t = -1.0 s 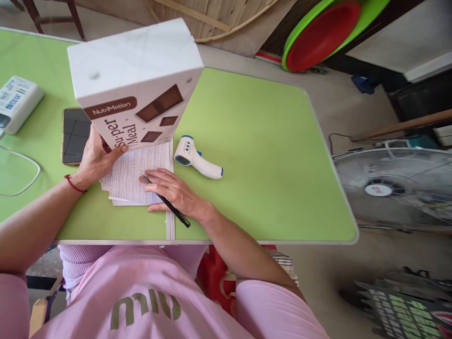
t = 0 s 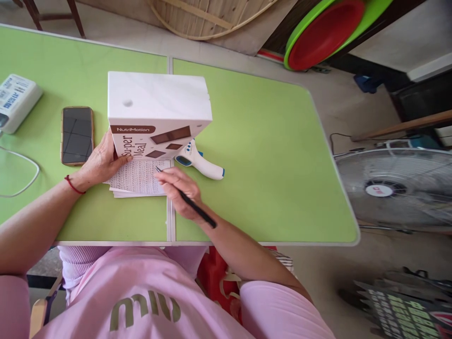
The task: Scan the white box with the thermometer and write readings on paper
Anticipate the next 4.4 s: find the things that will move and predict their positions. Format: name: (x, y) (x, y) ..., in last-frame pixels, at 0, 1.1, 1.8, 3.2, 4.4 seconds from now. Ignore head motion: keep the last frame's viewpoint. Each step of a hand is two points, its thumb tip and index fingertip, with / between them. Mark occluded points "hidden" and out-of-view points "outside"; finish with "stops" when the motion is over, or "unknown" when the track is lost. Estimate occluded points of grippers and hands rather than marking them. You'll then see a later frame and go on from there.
black pen: (186, 198) (191, 177) (193, 177) (195, 176) (197, 175)
right hand: (158, 187)/(147, 180) (164, 167)/(163, 171) (165, 167)/(164, 170) (168, 167)/(167, 171) (169, 167)/(170, 170)

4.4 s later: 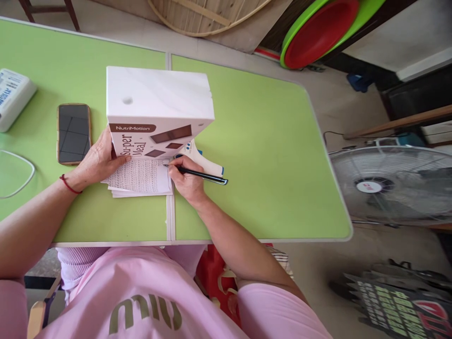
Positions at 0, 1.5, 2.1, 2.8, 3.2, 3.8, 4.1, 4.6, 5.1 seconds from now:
black pen: (196, 173) (196, 174) (193, 185) (146, 186) stops
white and blue infrared thermometer: (200, 159) (200, 159) (200, 159) (200, 159) (214, 144) (203, 149) (201, 168) (174, 175) (173, 171)
left hand: (129, 157)/(129, 135) (130, 156)/(129, 134) (130, 157)/(129, 136) (133, 155)/(128, 135) (133, 155)/(129, 134) (135, 155)/(130, 133) (139, 157)/(128, 132) stops
right hand: (168, 166)/(169, 169) (168, 167)/(167, 169) (173, 170)/(171, 167) (161, 185)/(156, 184) (190, 165)/(191, 146) (197, 158)/(203, 145) (178, 184)/(181, 175) (161, 192)/(170, 185) (158, 186)/(159, 184)

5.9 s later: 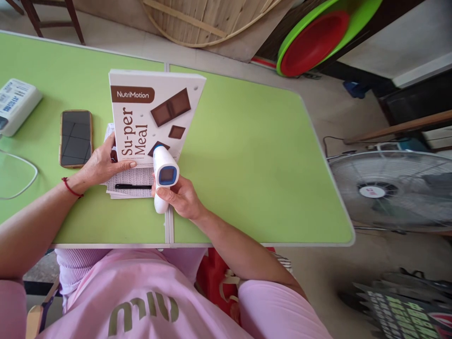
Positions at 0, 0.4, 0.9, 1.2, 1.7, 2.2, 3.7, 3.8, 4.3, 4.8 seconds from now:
white NutriMotion box: (153, 118) (153, 116) (154, 117) (154, 117) (153, 118) (153, 117) (143, 108) (143, 104) (158, 113) (151, 118)
white and blue infrared thermometer: (164, 174) (164, 174) (165, 175) (165, 174) (164, 175) (165, 175) (184, 173) (187, 169) (188, 163) (197, 161)
left hand: (142, 165)/(131, 140) (142, 164)/(131, 139) (142, 165)/(131, 140) (142, 165)/(131, 139) (142, 166)/(130, 138) (143, 166)/(130, 140) (135, 153)/(121, 135) (133, 152)/(120, 131) (134, 158)/(123, 129) (128, 158)/(127, 140)
right hand: (154, 190)/(153, 184) (154, 190)/(155, 187) (155, 191)/(155, 187) (154, 191)/(153, 186) (154, 192)/(153, 185) (154, 191)/(153, 184) (192, 183)/(180, 166) (192, 180)/(183, 163) (189, 171)/(179, 158) (167, 179)/(163, 186)

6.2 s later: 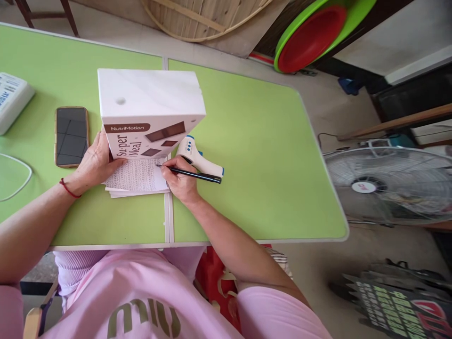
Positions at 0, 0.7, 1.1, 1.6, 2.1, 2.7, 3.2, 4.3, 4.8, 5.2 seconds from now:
black pen: (190, 173) (188, 174) (187, 174) (189, 174) (191, 174) (192, 174) (193, 173) (191, 174) (196, 187) (150, 179)
right hand: (161, 167)/(163, 172) (161, 168)/(162, 172) (161, 168)/(163, 172) (162, 168)/(164, 172) (164, 167)/(165, 171) (164, 167)/(165, 171) (166, 167)/(168, 170) (165, 166)/(168, 171) (171, 170)/(169, 169) (170, 171)/(159, 172)

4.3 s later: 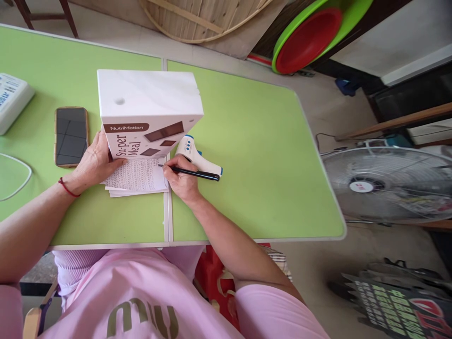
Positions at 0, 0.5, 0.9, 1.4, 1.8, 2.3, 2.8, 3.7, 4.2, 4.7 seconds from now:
black pen: (189, 172) (194, 185) (148, 178) (150, 204) stops
white and blue infrared thermometer: (197, 158) (197, 158) (197, 158) (191, 153) (193, 148) (169, 168) stops
left hand: (121, 160)/(123, 136) (124, 158)/(123, 137) (127, 157)/(122, 139) (124, 157)/(122, 138) (127, 155)/(122, 135) (135, 153)/(124, 135) stops
right hand: (164, 166)/(166, 171) (170, 170)/(168, 169) (169, 170)/(158, 171) (192, 165)/(185, 151) (185, 163)/(193, 144) (161, 185)/(162, 182) (155, 182)/(160, 182) (158, 179)/(160, 182) (156, 182)/(160, 181) (160, 182)/(159, 182)

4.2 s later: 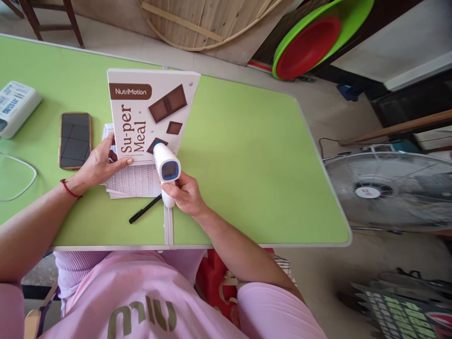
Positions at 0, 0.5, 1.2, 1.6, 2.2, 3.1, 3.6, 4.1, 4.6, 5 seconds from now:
black pen: (149, 206) (149, 206) (149, 206) (149, 206) (149, 206) (149, 206) (149, 206) (146, 204) (191, 173) (185, 173)
white and blue infrared thermometer: (167, 169) (167, 169) (168, 170) (167, 169) (167, 170) (187, 160) (183, 157) (192, 161) stops
left hand: (137, 159)/(127, 139) (137, 159)/(128, 137) (136, 159)/(128, 137) (136, 159)/(127, 137) (139, 160)/(128, 137) (127, 157)/(117, 127) (123, 159)/(124, 146) (123, 159)/(123, 146) (123, 159)/(124, 145) (124, 166)/(123, 142)
right hand: (157, 184)/(161, 184) (161, 185)/(160, 185) (161, 185)/(159, 185) (159, 185)/(159, 184) (158, 185)/(162, 182) (190, 171)/(187, 153) (180, 173)/(172, 164) (159, 194)/(156, 199) (168, 172)/(171, 171) (162, 172)/(166, 175)

